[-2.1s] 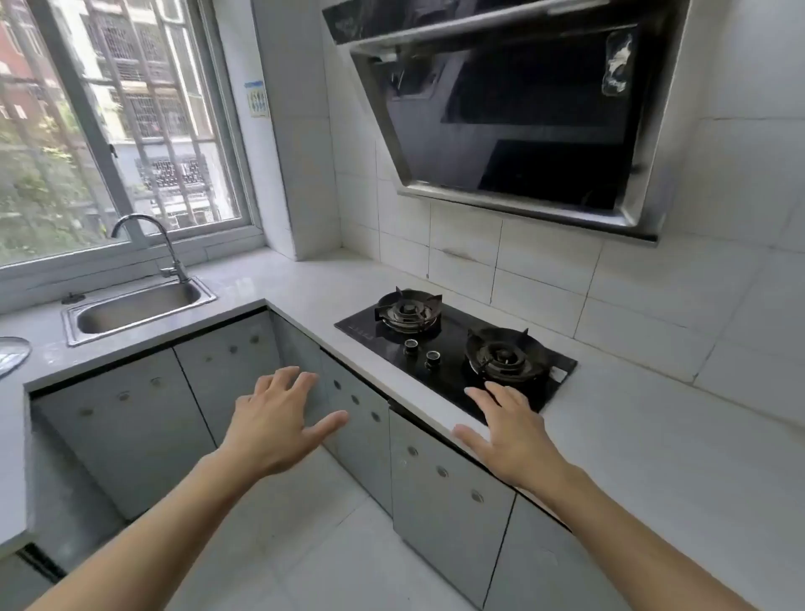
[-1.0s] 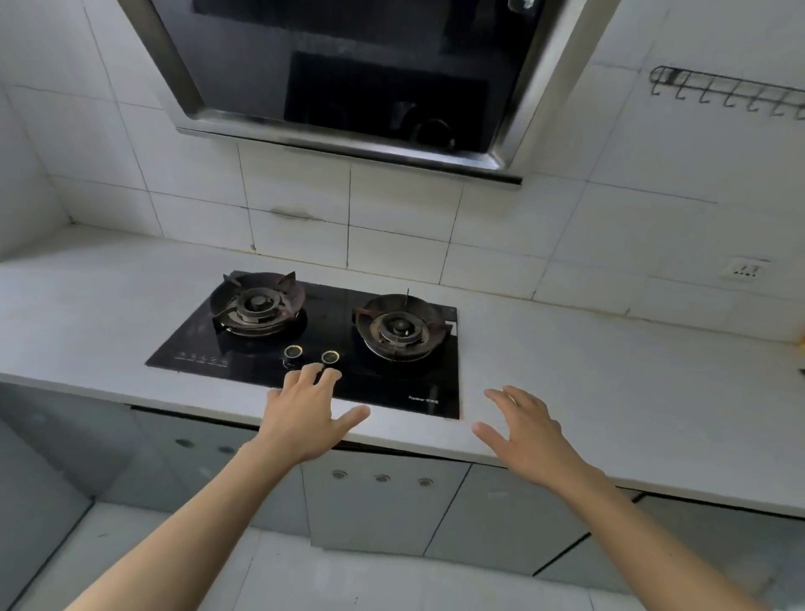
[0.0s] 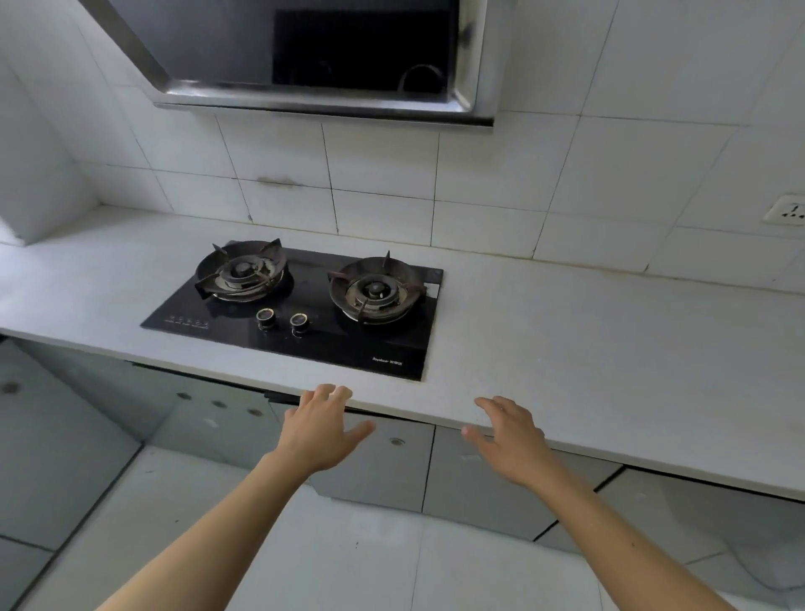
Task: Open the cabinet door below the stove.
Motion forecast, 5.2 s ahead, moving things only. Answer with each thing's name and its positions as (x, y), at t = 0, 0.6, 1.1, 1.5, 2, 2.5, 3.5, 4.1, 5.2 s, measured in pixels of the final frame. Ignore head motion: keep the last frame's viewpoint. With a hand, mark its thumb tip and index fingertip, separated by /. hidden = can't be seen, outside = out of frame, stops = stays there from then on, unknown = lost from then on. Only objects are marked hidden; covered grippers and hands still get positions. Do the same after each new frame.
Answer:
gray cabinet door with black trim: (369, 464) (369, 464) (369, 464) (365, 464) (365, 478) (360, 503) (371, 507) (386, 534) (428, 536)
left hand: (375, 418)/(350, 387) (304, 404)/(300, 402) (279, 393)/(300, 406) (283, 401)/(296, 410) (288, 446)/(293, 449) (285, 480)/(293, 500) (292, 538)/(285, 534) outside/(340, 605) outside
right hand: (466, 424)/(478, 397) (362, 416)/(372, 393) (355, 416)/(358, 387) (355, 418)/(356, 388) (357, 424)/(357, 389) (362, 437)/(359, 391) (362, 439)/(357, 392) (453, 456)/(445, 415) (476, 508)/(458, 460)

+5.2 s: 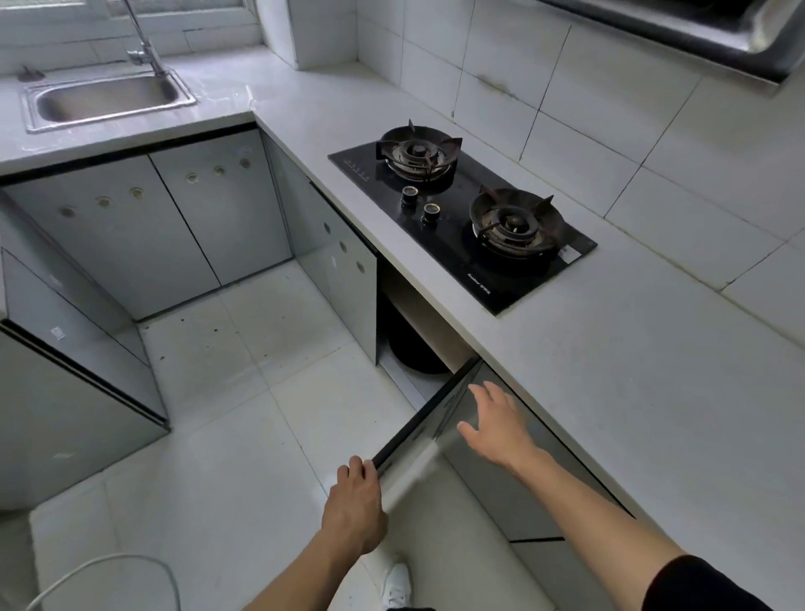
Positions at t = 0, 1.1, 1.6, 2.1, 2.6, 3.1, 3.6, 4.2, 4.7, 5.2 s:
gray cabinet door with black trim: (345, 271) (345, 271) (345, 271) (345, 271) (345, 271) (345, 271) (332, 266) (318, 259) (309, 253) (291, 260)
left hand: (375, 508)/(370, 473) (185, 299)/(189, 301) (277, 212)/(278, 215) (343, 197)/(340, 206) (348, 203)/(360, 231) (348, 213)/(363, 238) (329, 246)/(315, 238) (253, 260)/(271, 235) (239, 233)/(249, 211) (239, 230)/(247, 204)
right hand: (461, 420)/(475, 381) (285, 345)/(319, 315) (338, 258)/(364, 252) (372, 243)/(398, 239) (367, 235)/(392, 227) (366, 248)/(390, 229) (366, 253)/(390, 231) (325, 222)/(349, 203) (319, 217)/(343, 196) (320, 219)/(338, 195)

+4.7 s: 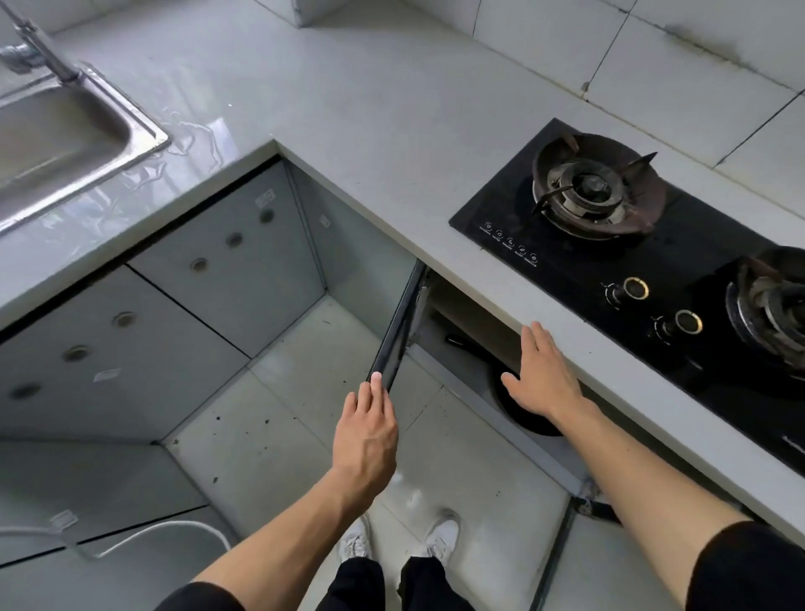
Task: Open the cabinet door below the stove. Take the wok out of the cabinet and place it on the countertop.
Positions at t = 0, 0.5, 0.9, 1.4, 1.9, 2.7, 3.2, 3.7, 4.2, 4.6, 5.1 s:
gray cabinet door with black trim: (396, 334) (371, 346) (362, 339) (362, 328) (331, 314) stops
black wok with long handle: (518, 406) (518, 406) (518, 406) (518, 406) (518, 406) (518, 406) (518, 406) (530, 421) (527, 418) (519, 417) (517, 418)
left hand: (382, 434)/(380, 381) (371, 417)/(363, 361) (355, 395)/(339, 339) (380, 388)/(366, 352) (457, 429)/(452, 392) (479, 401)/(484, 382) (482, 396)/(491, 378) (472, 390)/(490, 374) (444, 403)/(477, 391) (438, 401)/(466, 394) (440, 396)/(467, 392)
right hand: (505, 370)/(530, 321) (508, 375)/(522, 321) (507, 376)/(515, 328) (520, 378)/(532, 337) (551, 493)/(567, 460) (518, 432)/(526, 416) (509, 437)/(517, 418) (507, 453)/(502, 439) (526, 467)/(524, 458) (526, 453)/(523, 451) (521, 453)/(523, 450)

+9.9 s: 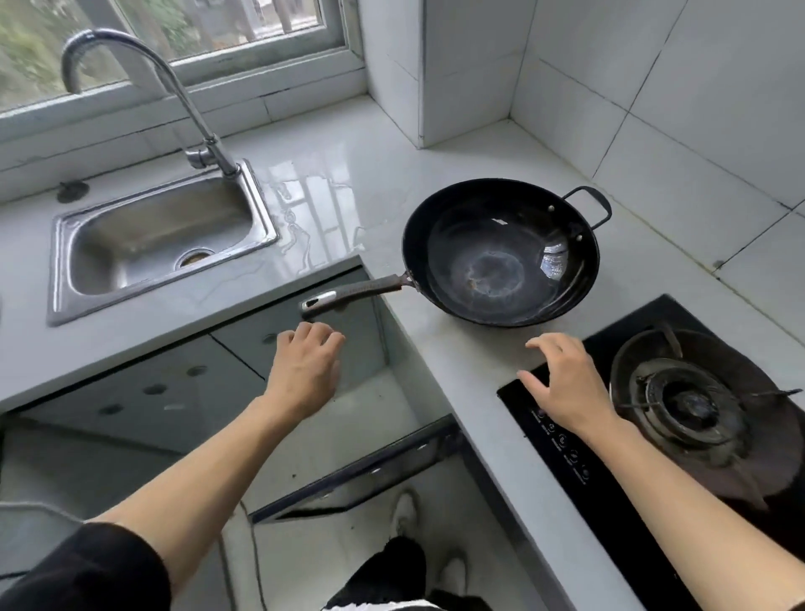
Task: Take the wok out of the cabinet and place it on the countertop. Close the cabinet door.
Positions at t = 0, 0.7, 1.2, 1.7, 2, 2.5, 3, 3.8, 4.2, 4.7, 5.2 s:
gray cabinet door with black trim: (365, 479) (374, 480) (378, 496) (430, 536) (473, 536) (493, 527) (495, 530) (489, 525) stops
left hand: (332, 367)/(336, 344) (300, 528)/(308, 492) (322, 547)/(315, 524) outside outside (530, 596)/outside outside outside outside outside outside
right hand: (521, 377)/(530, 349) (514, 567)/(533, 512) outside/(584, 593) outside outside outside outside outside outside outside outside

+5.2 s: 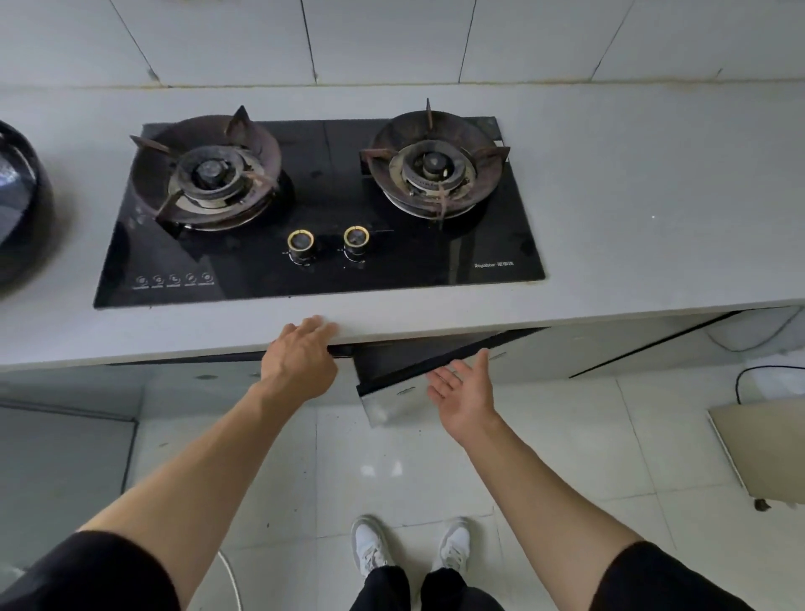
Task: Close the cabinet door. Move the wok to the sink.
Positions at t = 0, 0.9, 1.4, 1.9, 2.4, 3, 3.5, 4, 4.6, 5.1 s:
black wok with long handle: (13, 202) (13, 202) (13, 202) (13, 202) (13, 202) (13, 202) outside outside outside outside
left hand: (312, 350)/(336, 322) (317, 358)/(332, 330) (303, 347)/(303, 301) (74, 297)/(35, 246) outside outside outside outside outside outside
right hand: (480, 350)/(449, 366) (479, 323)/(447, 336) (435, 288)/(397, 307) (206, 198)/(212, 206) outside outside outside (30, 195)/(23, 175) outside outside

